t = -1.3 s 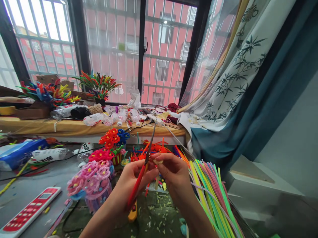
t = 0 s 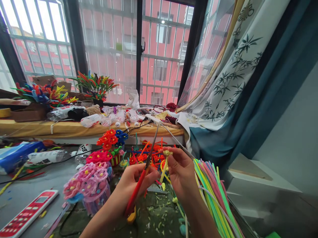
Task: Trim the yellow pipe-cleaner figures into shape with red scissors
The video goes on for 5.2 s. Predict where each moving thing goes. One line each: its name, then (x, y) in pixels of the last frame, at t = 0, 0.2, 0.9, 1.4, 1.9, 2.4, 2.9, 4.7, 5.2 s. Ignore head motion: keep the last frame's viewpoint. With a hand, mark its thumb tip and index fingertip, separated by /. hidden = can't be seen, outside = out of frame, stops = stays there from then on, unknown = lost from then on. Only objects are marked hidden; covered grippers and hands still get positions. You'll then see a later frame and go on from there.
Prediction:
red and yellow handled scissors: (146, 168) (142, 163) (151, 172) (146, 167) (148, 168) (140, 162) (130, 159) (141, 163) (150, 164)
yellow pipe-cleaner figure: (165, 162) (157, 169) (169, 160) (163, 163) (164, 161) (161, 157) (157, 152) (180, 139) (182, 138)
left hand: (164, 177)/(154, 182) (157, 168)/(149, 182) (166, 182)/(155, 189) (163, 176)/(157, 181) (166, 179)/(151, 184) (158, 165)/(146, 178) (148, 157)/(143, 166) (148, 172)/(145, 163) (147, 179)/(147, 173)
right hand: (168, 156)/(170, 150) (159, 164)/(160, 158) (173, 153)/(175, 149) (165, 155)/(168, 151) (166, 154)/(170, 150) (166, 155)/(171, 150) (162, 155)/(166, 145) (175, 146)/(172, 150) (176, 147)/(171, 148)

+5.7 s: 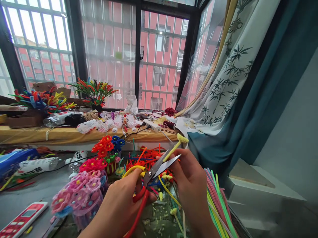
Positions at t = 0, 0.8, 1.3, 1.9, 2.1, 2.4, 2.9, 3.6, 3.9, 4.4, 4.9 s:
left hand: (143, 194)/(143, 188) (143, 190)/(143, 189) (144, 190)/(143, 191) (141, 194)/(143, 185) (142, 192)/(142, 186) (142, 192)/(142, 185) (142, 190)/(143, 186) (143, 188)/(142, 184) (143, 189)/(141, 187) (143, 188)/(139, 193) (144, 188)/(138, 195)

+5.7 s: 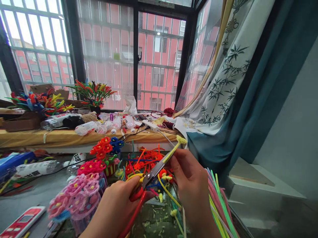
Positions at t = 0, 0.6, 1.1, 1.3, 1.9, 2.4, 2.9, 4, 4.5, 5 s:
yellow pipe-cleaner figure: (175, 147) (172, 144) (178, 151) (180, 156) (180, 158) (181, 157) (181, 159) (188, 156) (192, 155) (187, 157)
left hand: (143, 192)/(133, 200) (149, 192)/(135, 200) (148, 197)/(133, 203) (147, 199)/(133, 204) (141, 197)/(130, 205) (144, 198)/(133, 205) (138, 192)/(127, 202) (145, 187)/(130, 192) (136, 188)/(136, 178) (141, 188)/(136, 184)
right hand: (170, 156)/(166, 156) (171, 154)/(169, 159) (184, 149)/(176, 148) (183, 151)/(178, 146) (181, 153)/(178, 151) (182, 153)/(180, 150) (183, 151)/(181, 152) (189, 152)/(189, 153) (194, 148)/(190, 151) (189, 149)/(182, 152)

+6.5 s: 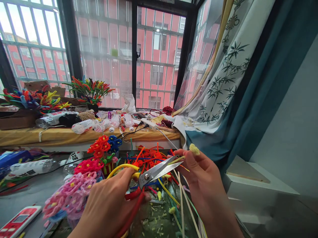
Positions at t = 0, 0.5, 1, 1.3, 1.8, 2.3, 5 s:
yellow pipe-cleaner figure: (185, 156) (185, 156) (185, 156) (185, 156) (185, 156) (185, 156) (181, 145)
left hand: (137, 190)/(134, 183) (139, 189)/(133, 183) (139, 188)/(133, 183) (140, 188)/(132, 183) (140, 188)/(132, 182) (137, 186)/(133, 179) (141, 196)/(132, 206)
right hand: (186, 148)/(182, 153) (185, 149)/(181, 154) (184, 149)/(181, 152) (185, 149)/(181, 153) (185, 149)/(180, 152) (186, 148)/(181, 153) (203, 156)/(198, 142)

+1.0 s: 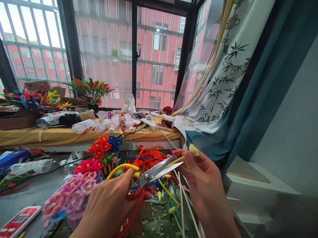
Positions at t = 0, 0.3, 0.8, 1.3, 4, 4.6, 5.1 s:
red and yellow handled scissors: (146, 178) (146, 178) (146, 177) (145, 177) (144, 180) (150, 189) (150, 189)
yellow pipe-cleaner figure: (185, 156) (185, 156) (185, 156) (185, 156) (181, 145) (196, 159) (196, 160)
left hand: (140, 188)/(133, 183) (140, 188)/(132, 183) (140, 188)/(132, 182) (137, 186)/(133, 179) (141, 196)/(132, 206) (146, 210)/(138, 215) (146, 210)/(138, 215)
right hand: (184, 149)/(181, 152) (186, 149)/(181, 153) (185, 149)/(181, 152) (186, 148)/(181, 153) (203, 156)/(198, 142) (195, 156)/(194, 153) (197, 155)/(192, 157)

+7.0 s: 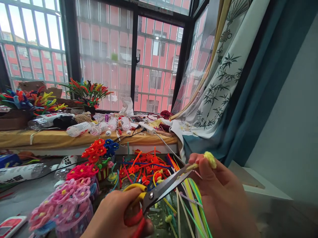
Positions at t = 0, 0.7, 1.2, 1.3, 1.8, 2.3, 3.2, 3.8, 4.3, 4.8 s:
yellow pipe-cleaner figure: (198, 165) (188, 164) (186, 167) stops
right hand: (202, 158)/(194, 160) (189, 162)/(186, 163) (186, 163)/(183, 162) (186, 163)/(183, 162) (184, 163)/(181, 161) (184, 163)/(181, 159) (188, 162)/(182, 157) (187, 162)/(181, 158) (185, 163)/(181, 160) (185, 164)/(181, 161)

